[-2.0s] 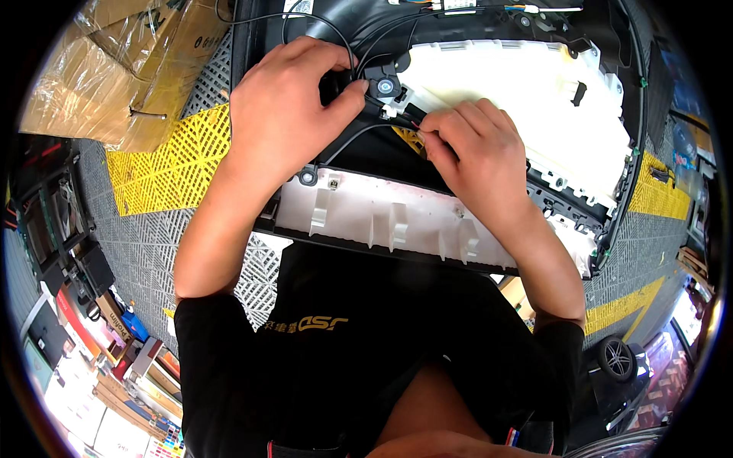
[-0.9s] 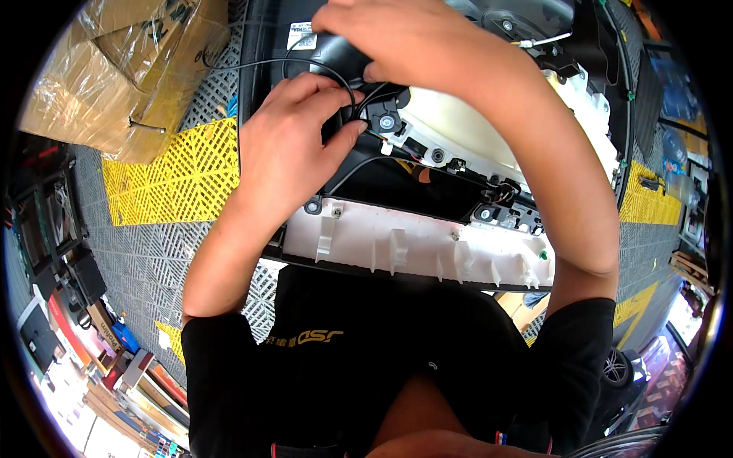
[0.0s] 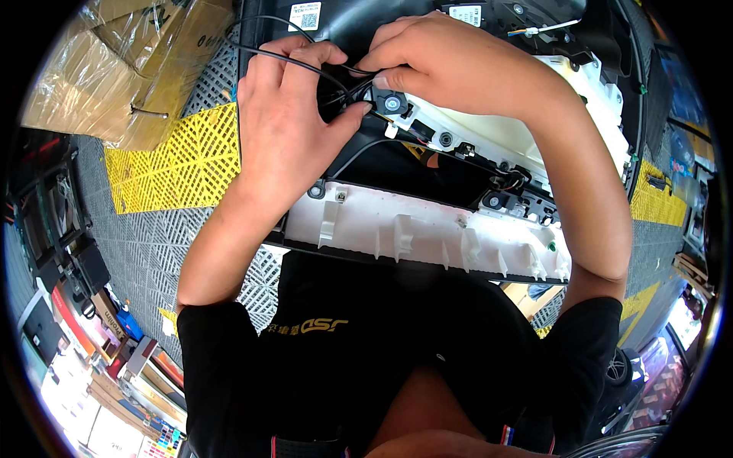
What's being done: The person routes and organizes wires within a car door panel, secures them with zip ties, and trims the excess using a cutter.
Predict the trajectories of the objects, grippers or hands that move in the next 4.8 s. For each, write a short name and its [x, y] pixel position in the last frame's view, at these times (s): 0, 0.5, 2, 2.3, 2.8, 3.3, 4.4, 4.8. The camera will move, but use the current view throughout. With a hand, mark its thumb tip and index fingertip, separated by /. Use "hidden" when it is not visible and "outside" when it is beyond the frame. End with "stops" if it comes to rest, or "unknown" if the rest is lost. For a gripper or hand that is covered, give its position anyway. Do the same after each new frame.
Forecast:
thin black looped cable: [321, 71] [305, 115] [355, 100] [340, 105] [381, 127] [350, 150] [400, 123] [394, 117]
left hand: [348, 100]/[333, 49] [354, 106]/[357, 42] [345, 80]/[335, 57] [348, 80]/[333, 71] [367, 145]/[380, 88] [363, 156]/[381, 125] [387, 142]/[378, 117] [387, 133]/[380, 106]
right hand: [382, 80]/[368, 76] [382, 87]/[364, 78] [386, 106]/[368, 106] [387, 111]/[371, 107] [383, 111]/[384, 109] [388, 124]/[369, 90] [456, 135]/[390, 23] [439, 78]/[410, 51]

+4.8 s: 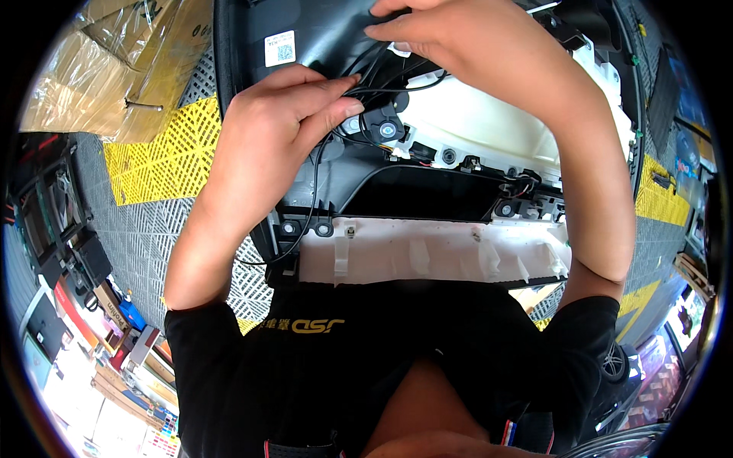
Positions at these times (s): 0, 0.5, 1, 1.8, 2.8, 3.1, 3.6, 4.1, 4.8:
black car door panel with white inserts: [441, 140] [441, 140] [441, 140] [441, 140] [464, 37] [479, 41] [483, 32] [471, 29] [442, 108]
thin black looped cable: [364, 92] [347, 111] [350, 116] [326, 98] [265, 27] [270, 19] [269, 20] [250, 17] [330, 72]
long cardboard box with black foam tray: [538, 302] [538, 302] [538, 302] [538, 302] [538, 302] [538, 302] [509, 288] [484, 294] [499, 298]
left hand: [357, 109]/[351, 81] [343, 101]/[339, 77] [339, 120]/[360, 79] [323, 133]/[322, 107] [259, 52]/[243, 41] [266, 41]/[247, 35] [261, 47]/[245, 31] [249, 57]/[232, 41] [306, 83]/[308, 64]
right hand: [411, 49]/[378, 24] [381, 143]/[369, 130] [377, 149]/[365, 143] [434, 111]/[422, 87] [439, 309]/[439, 308] [443, 260]/[452, 258] [433, 225]/[443, 219] [486, 227]/[492, 226] [562, 262]/[580, 252]

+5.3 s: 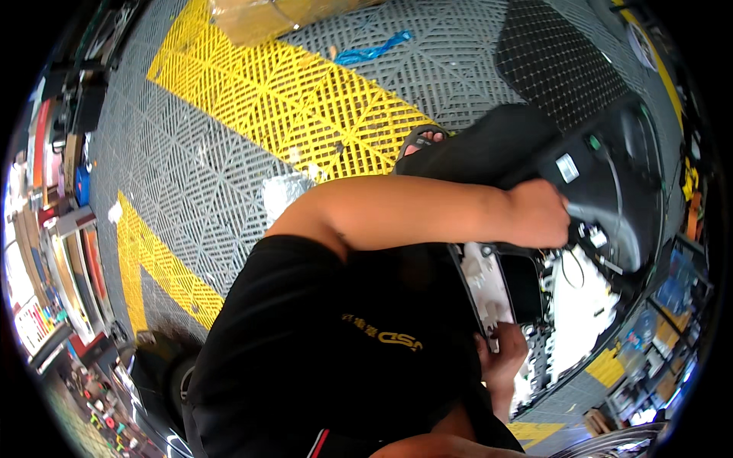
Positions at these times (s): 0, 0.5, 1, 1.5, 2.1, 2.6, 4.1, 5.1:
black car door panel with white inserts: [561, 269] [589, 274] [584, 270] [592, 271] [570, 277] [545, 267] [539, 275] [539, 275]
clear plastic bag of zip ties: [286, 195] [286, 195] [295, 208] [303, 199] [333, 211] [320, 194] hidden hidden
black zip tie: hidden hidden hidden hidden hidden hidden [517, 249] [548, 195]
left hand: [543, 233]/[543, 231] [580, 238]/[591, 222] [290, 211]/[272, 212] [286, 197]/[282, 196] [330, 197]/[322, 198] [296, 188]/[291, 181] [535, 219]/[548, 182] [548, 209]/[566, 164]
right hand: [474, 336]/[493, 334] [503, 336]/[512, 339] [500, 341]/[517, 330] [503, 339]/[518, 331] [486, 339]/[503, 339] [465, 327]/[487, 328] [566, 356]/[583, 345] [604, 221]/[608, 206]

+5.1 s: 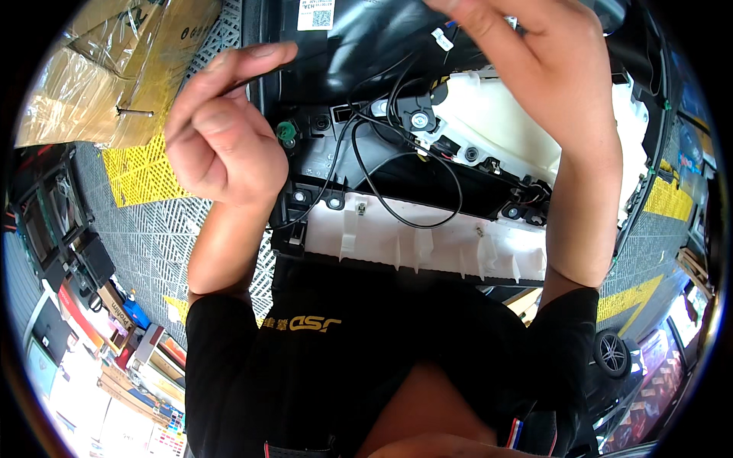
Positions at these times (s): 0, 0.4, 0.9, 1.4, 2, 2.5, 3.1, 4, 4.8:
thin black looped cable: [361, 126] [361, 126] [367, 123] [365, 127] [375, 137] [375, 140] [374, 136] [377, 123] [377, 123]
black zip tie: [206, 105] [322, 44] [343, 133] [353, 81] [359, 93] [359, 98] [365, 90] [343, 193] [287, 175]
black zip tie: hidden [423, 70] [361, 149] [359, 152] [510, 100] [481, 75] [551, 90] [630, 139] hidden
left hand: [207, 120]/[216, 51] [341, 68]/[348, 51] [375, 96]/[374, 72] [385, 96]/[375, 72] [372, 101]/[377, 74] [374, 101]/[381, 76] [373, 101]/[378, 77] [359, 129]/[352, 83] [300, 94]/[310, 68]
right hand: [424, 8]/outside [465, 102]/[469, 87] [410, 182]/[397, 144] [409, 180]/[391, 150] [502, 118]/[506, 95] [511, 100]/[500, 75] [549, 100]/[537, 54] [604, 130]/[591, 80] outside

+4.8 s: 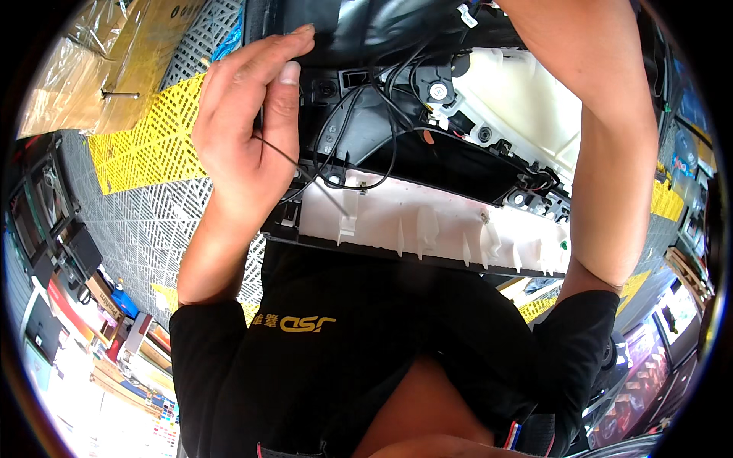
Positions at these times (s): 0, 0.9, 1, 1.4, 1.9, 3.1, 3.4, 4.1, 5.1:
thin black looped cable: [378, 97] [378, 97] [378, 97] [378, 97] [375, 100] [382, 94] [382, 95] [398, 107] [380, 111]
black zip tie: [281, 155] [262, 162] [257, 165] [252, 179] [290, 174] [249, 203] [274, 210] [358, 100] [370, 80]
black zip tie: hidden [320, 28] [318, 33] [323, 55] [358, 81] [395, 97] [403, 95] [429, 86] [411, 71]
left hand: [296, 66]/[309, 38] [301, 78]/[284, 57] [300, 77]/[276, 59] [295, 78]/[305, 40] [323, 86]/[348, 59] [286, 101]/[290, 94] [315, 99]/[328, 90] [389, 91]/[399, 71] [365, 93]/[361, 74]
right hand: outside [339, 39]/[337, 28] [354, 56]/[352, 42] [382, 58]/[389, 36] [449, 137]/[435, 128] [418, 111]/[413, 99] [419, 103]/[421, 95] [430, 105]/[446, 75] [409, 95]/[427, 63]

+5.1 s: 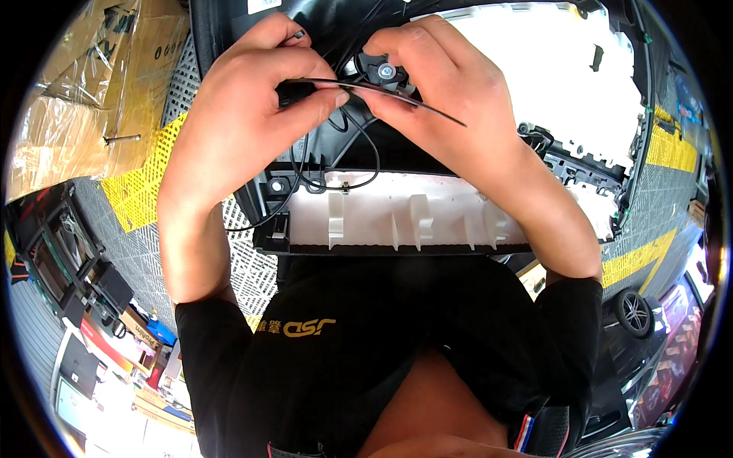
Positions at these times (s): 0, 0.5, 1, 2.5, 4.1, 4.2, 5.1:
thin black looped cable: [349, 109] [346, 104] [351, 112] [336, 90] [350, 115] [349, 114] [344, 74]
black zip tie: [326, 82] [310, 61] [335, 92] [273, 69] [302, 186] [285, 196] [292, 151]
black zip tie: [361, 64] [362, 70] [381, 74] [374, 39] [387, 40] [386, 41] [378, 53]
left hand: [325, 96]/[317, 80] [318, 95]/[308, 84] [335, 104]/[337, 81] [303, 64]/[300, 15] [314, 125]/[300, 123] [307, 123]/[290, 124] [331, 104]/[326, 59]
right hand: [369, 88]/[371, 53] [381, 73]/[378, 71] [386, 87]/[386, 65] [394, 54]/[381, 22] [382, 49]/[383, 37] [381, 50]/[382, 38] [384, 70]/[370, 46]

